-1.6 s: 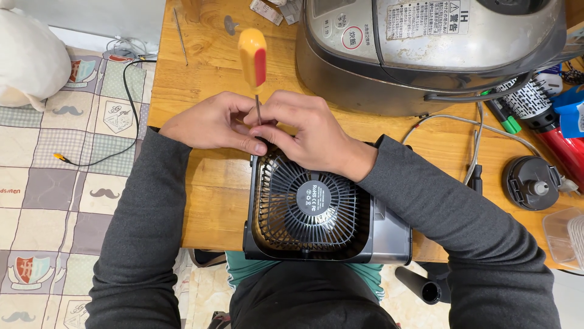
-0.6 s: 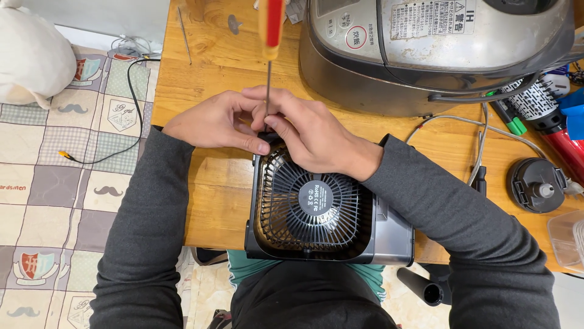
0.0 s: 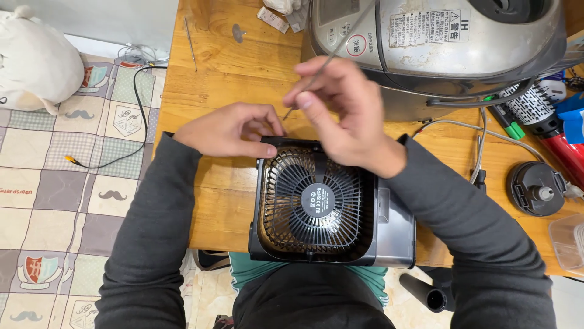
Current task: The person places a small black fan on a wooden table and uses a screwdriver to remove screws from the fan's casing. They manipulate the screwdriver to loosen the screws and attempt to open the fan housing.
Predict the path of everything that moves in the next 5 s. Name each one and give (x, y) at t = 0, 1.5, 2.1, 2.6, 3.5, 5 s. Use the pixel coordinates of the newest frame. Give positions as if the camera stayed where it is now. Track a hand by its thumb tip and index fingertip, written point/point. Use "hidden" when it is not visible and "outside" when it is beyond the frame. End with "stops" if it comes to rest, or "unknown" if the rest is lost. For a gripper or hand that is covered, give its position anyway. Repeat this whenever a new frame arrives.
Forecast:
small black square fan: (330, 202) (290, 157) (290, 158) (290, 158) (314, 156) (314, 156)
yellow and red screwdriver: (361, 16) (387, 272) (360, 252) (362, 264) hidden (362, 269)
left hand: (275, 155)/(279, 139) (254, 89)/(242, 88) (255, 88)/(244, 90) (254, 88)/(241, 93) (398, 272)/(439, 272) (399, 290)/(410, 285)
right hand: (301, 97)/(303, 73) (342, 228)/(336, 237) (334, 230)/(322, 226) (337, 233)/(330, 232) (351, 232)/(333, 229) (346, 235)/(331, 229)

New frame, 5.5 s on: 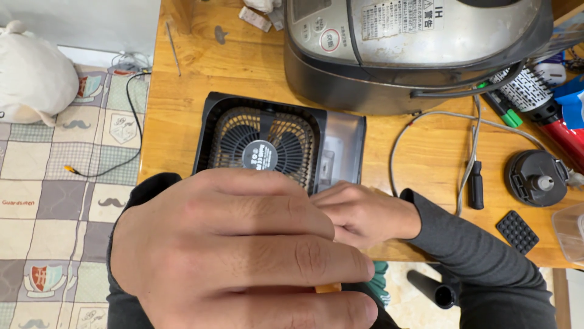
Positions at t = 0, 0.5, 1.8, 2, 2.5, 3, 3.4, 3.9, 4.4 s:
yellow and red screwdriver: (328, 288) (333, 294) (332, 297) (336, 298) (333, 297) (331, 296) (330, 295) (330, 292) (338, 284)
left hand: (319, 317)/(367, 305) (338, 301)/(371, 306) (332, 317)/(376, 311) (340, 316)/(378, 310) (342, 314)/(381, 314) (341, 314)/(377, 305) (354, 312)/(381, 307) (351, 315)/(381, 307) (329, 318)/(388, 315)

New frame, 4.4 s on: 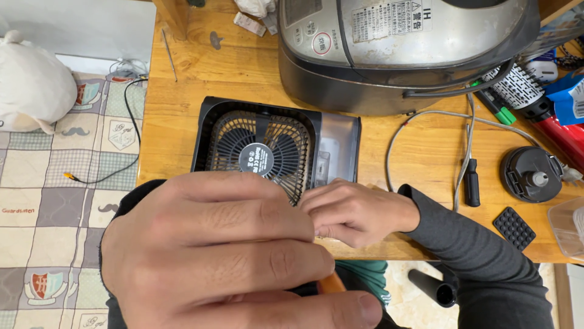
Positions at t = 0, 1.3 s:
yellow and red screwdriver: (328, 281) (398, 168)
left hand: (311, 307)/(372, 305) (272, 80)/(254, 97)
right hand: (317, 235)/(311, 237) (298, 218)/(296, 208)

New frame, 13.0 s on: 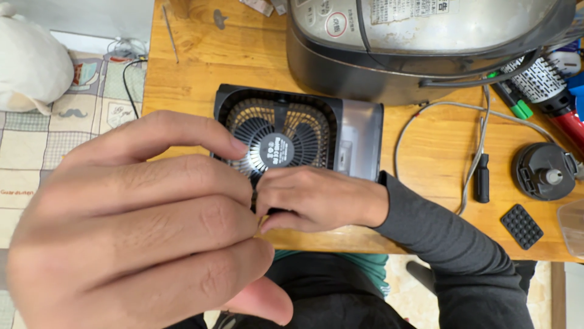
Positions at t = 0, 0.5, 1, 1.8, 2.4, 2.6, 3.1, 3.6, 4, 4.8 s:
small black square fan: (294, 150) (294, 150) (294, 150) (294, 155) (304, 149) (305, 149) (308, 150) (314, 150) (335, 155) (335, 154)
yellow and red screwdriver: hidden (234, 252) (243, 272) (231, 274) (274, 240) (277, 213) (338, 172) (381, 193) (340, 224) (259, 239)
right hand: (263, 229)/(260, 221) (266, 215)/(251, 225) (268, 222)/(259, 220) (263, 234)/(256, 230) (278, 219)/(258, 224) (288, 211)/(261, 216) (282, 208)/(270, 209) (287, 217)/(276, 209) (260, 221)/(252, 219) (254, 215)/(236, 216)

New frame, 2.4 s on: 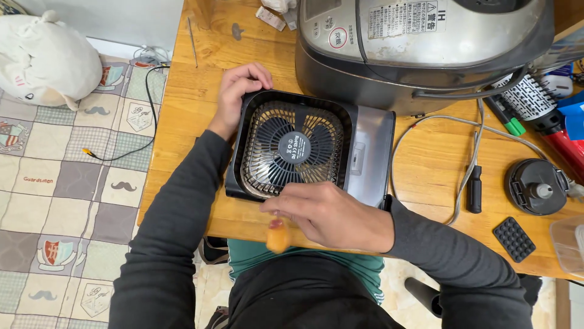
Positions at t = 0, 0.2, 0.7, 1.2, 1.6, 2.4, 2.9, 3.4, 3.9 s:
small black square fan: (310, 152) (311, 151) (314, 152) (320, 153) (339, 158) stops
yellow and red screwdriver: (276, 226) (281, 202) (339, 167) (376, 182) (338, 212) (263, 224) (246, 223) (251, 227) (252, 226)
left hand: (259, 84)/(268, 86) (260, 88)/(273, 88) (261, 90)/(273, 89) (263, 90)/(276, 91) (274, 93)/(285, 97) (278, 92)/(287, 96) (279, 93)/(288, 95) (279, 93)/(288, 96) (278, 91)/(286, 91)
right hand: (282, 208)/(263, 211) (291, 201)/(266, 203) (286, 197)/(275, 198) (290, 202)/(280, 195) (265, 207)/(258, 205) (260, 202)/(244, 202) (256, 204)/(244, 200) (247, 209)/(252, 205) (252, 208)/(254, 206)

